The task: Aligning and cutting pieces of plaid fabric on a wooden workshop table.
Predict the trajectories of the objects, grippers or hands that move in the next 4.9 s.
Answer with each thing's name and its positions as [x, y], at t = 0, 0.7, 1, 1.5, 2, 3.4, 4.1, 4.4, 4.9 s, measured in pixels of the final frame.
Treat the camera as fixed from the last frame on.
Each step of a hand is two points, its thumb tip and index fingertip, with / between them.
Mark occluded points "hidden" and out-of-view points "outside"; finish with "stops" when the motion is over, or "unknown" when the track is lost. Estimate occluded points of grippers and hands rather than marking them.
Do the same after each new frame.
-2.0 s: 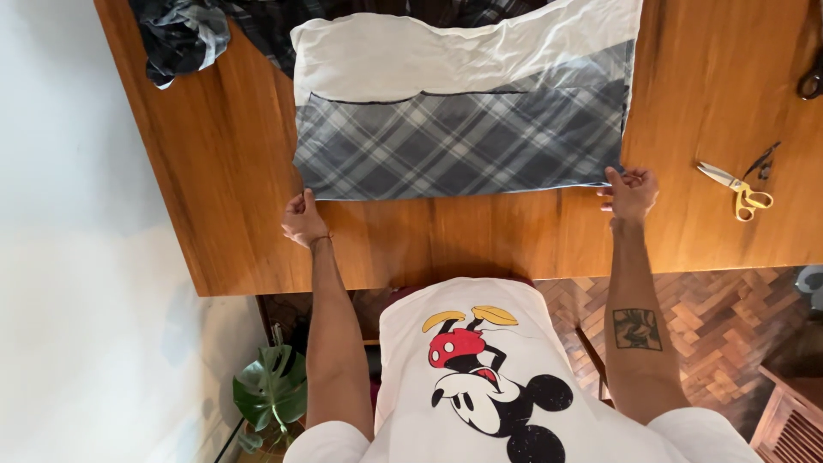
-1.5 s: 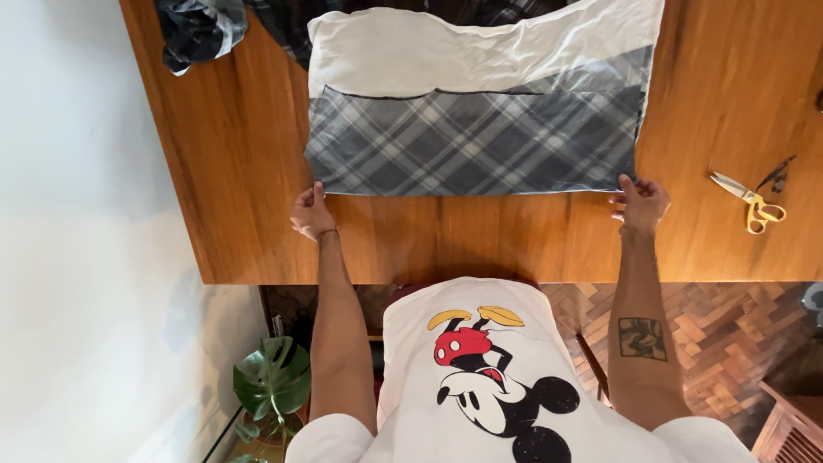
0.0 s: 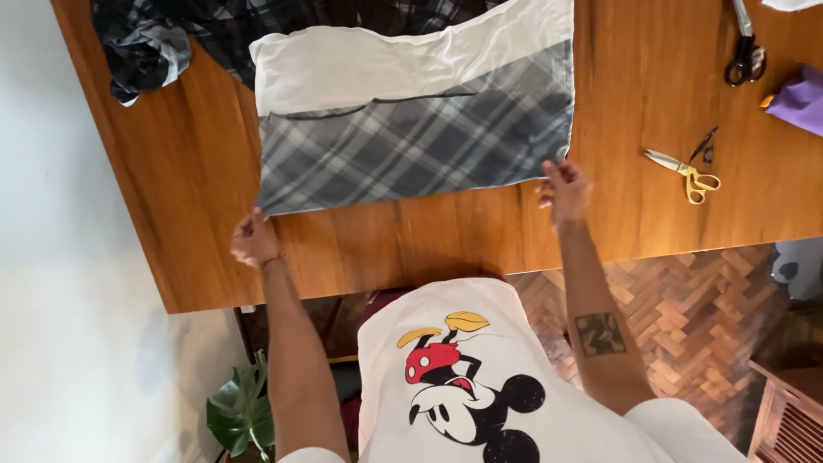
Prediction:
small gray plaid fabric piece: [414, 147] [355, 249] [352, 251] [354, 256] [351, 257] stops
left hand: [255, 209]/[254, 214] [214, 310]/[214, 316] [211, 310]/[209, 317] [264, 271]/[253, 268] [307, 237]/[299, 234] [316, 239]/[317, 227] [304, 232]/[298, 228] stops
right hand: [547, 163]/[551, 166] [475, 265]/[479, 262] [475, 274]/[481, 273] [469, 246]/[483, 244] [466, 226]/[474, 226] [475, 237]/[478, 235] [479, 230]/[483, 229] stops

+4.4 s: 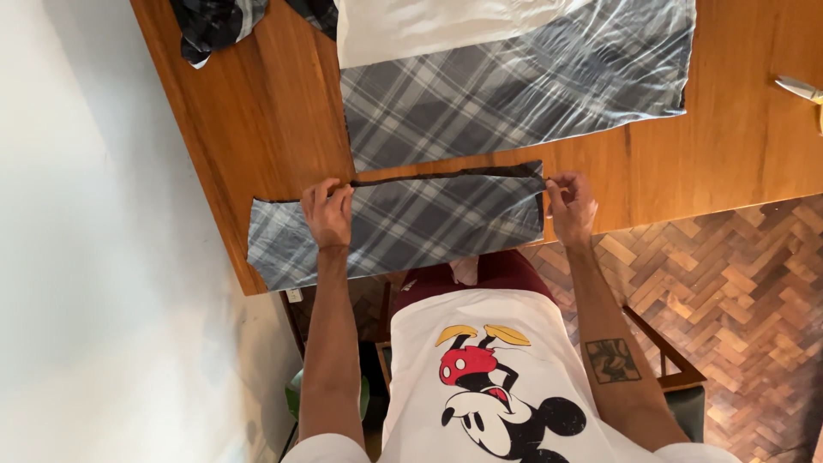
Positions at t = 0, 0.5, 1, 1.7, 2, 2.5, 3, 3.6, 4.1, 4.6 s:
small gray plaid fabric piece: [399, 225] [398, 227] [397, 224] [383, 231] [377, 234] [379, 231] stops
large white and gray plaid fabric piece: [514, 55] [514, 55] [514, 55] [514, 55] [514, 55] [514, 55] [514, 55] [518, 12] outside outside
left hand: [352, 192]/[348, 189] [353, 186]/[347, 184] [350, 184]/[345, 180] [497, 215]/[512, 192] [495, 214]/[509, 187] [496, 210]/[508, 184] [453, 174]/[450, 154] outside outside outside
right hand: [549, 181]/[553, 180] [548, 178]/[553, 176] [546, 165]/[554, 162] [529, 226]/[541, 229] [537, 237]/[548, 240] [537, 239]/[548, 230] [569, 192]/[575, 177] outside outside outside

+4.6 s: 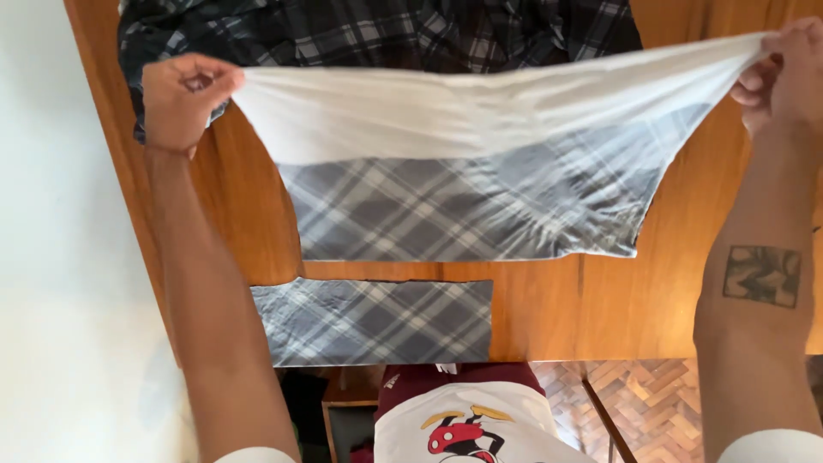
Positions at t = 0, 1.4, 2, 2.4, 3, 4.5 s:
large white and gray plaid fabric piece: [473, 161] [475, 208] [472, 224] stops
left hand: [241, 79]/[237, 75] [297, 287]/[285, 286] [303, 309]/[291, 302] [328, 282]/[315, 270] [374, 243]/[354, 204] [464, 262]/[459, 214]
right hand: [769, 56]/[783, 51] [672, 281]/[691, 290] [647, 301]/[671, 299] [641, 282]/[670, 277] [559, 221]/[598, 178] [566, 239]/[593, 202]

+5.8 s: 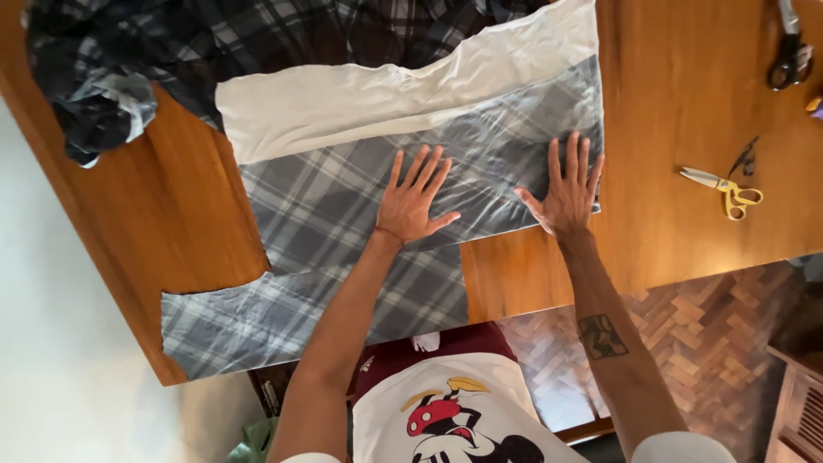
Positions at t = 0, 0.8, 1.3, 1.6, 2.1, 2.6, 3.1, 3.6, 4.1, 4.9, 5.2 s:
small gray plaid fabric piece: [309, 313] [309, 313] [309, 313] [309, 313] [309, 313] [337, 315] [337, 319] [344, 324] [347, 315] [336, 331] [336, 327]
left hand: [459, 215]/[445, 159] [404, 351]/[380, 320] [411, 356]/[403, 346] [357, 352]/[362, 348] [223, 370]/[226, 368] [216, 350]/[221, 353] [218, 360]/[225, 357] [213, 365]/[219, 363] [221, 354]/[220, 348] [212, 362]/[218, 363] [217, 362]/[213, 358]
right hand: [515, 189]/[557, 142] [543, 308]/[560, 299] [491, 333]/[498, 328] [488, 334]/[486, 327] [486, 298]/[489, 294] [482, 296]/[484, 304] [484, 305]/[486, 308] [490, 316]/[495, 315] [493, 308]/[499, 306] [484, 318]/[488, 320] [485, 318]/[492, 317]

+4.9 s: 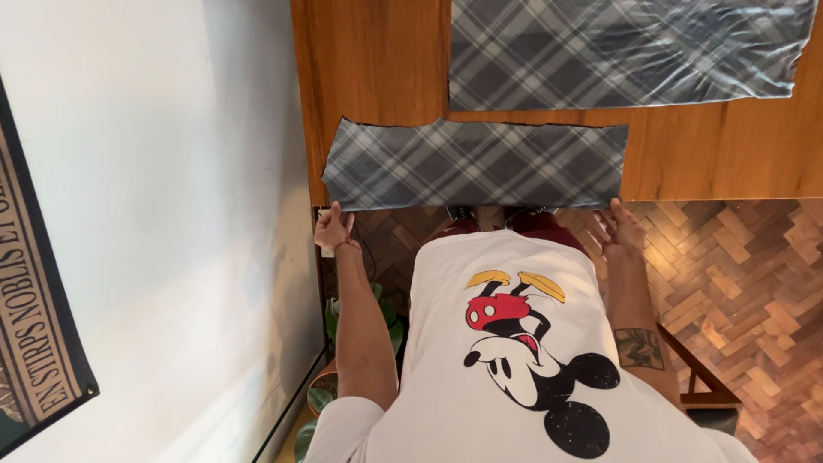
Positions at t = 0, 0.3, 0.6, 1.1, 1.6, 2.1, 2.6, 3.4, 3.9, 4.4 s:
small gray plaid fabric piece: [476, 165] [474, 164] [473, 162] [470, 160] [469, 161] [499, 156] [665, 27] outside outside outside
left hand: [333, 202]/[335, 208] [335, 205]/[330, 204] [338, 207]/[331, 203] [332, 206]/[330, 205] [328, 207]/[333, 208] [321, 184]/[326, 189] [348, 71]/[346, 78] [420, 59]/[422, 64] [424, 71]/[425, 76] [431, 83]/[428, 90]
right hand: [612, 201]/[613, 206] [610, 204]/[617, 206] [611, 205]/[618, 199] [612, 203]/[618, 196] [612, 201]/[618, 198] [674, 181]/[680, 175] outside outside outside [819, 49]/outside

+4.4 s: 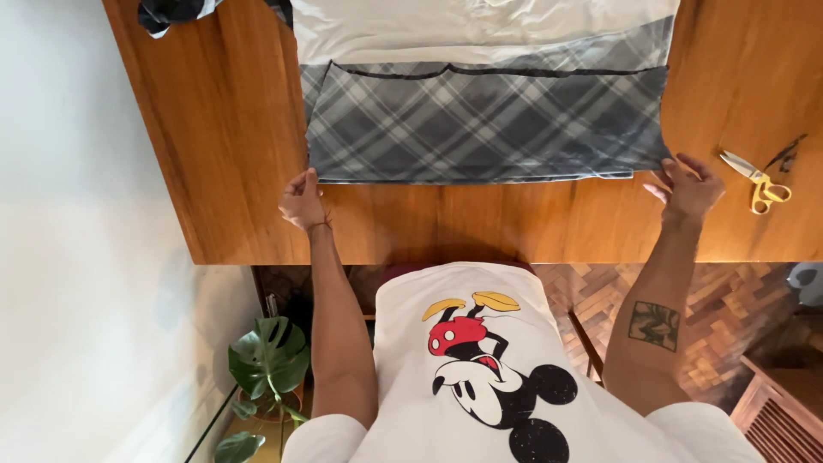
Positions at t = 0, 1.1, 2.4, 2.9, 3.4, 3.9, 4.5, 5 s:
small gray plaid fabric piece: [489, 125] [482, 132] [485, 131] [478, 124] [474, 134] [482, 124] stops
left hand: [311, 170]/[311, 174] [318, 176]/[314, 180] [439, 105]/[435, 93] [452, 81]/[451, 71] [450, 81]/[448, 72] [446, 76]/[441, 67] [452, 80]/[449, 69] [454, 71]/[450, 63]
right hand: [668, 160]/[677, 154] [649, 165]/[658, 158] [614, 136]/[628, 124] [607, 139]/[625, 142] [621, 146]/[623, 153] [646, 166]/[653, 166] [597, 89]/[607, 78] [622, 109]/[631, 104]

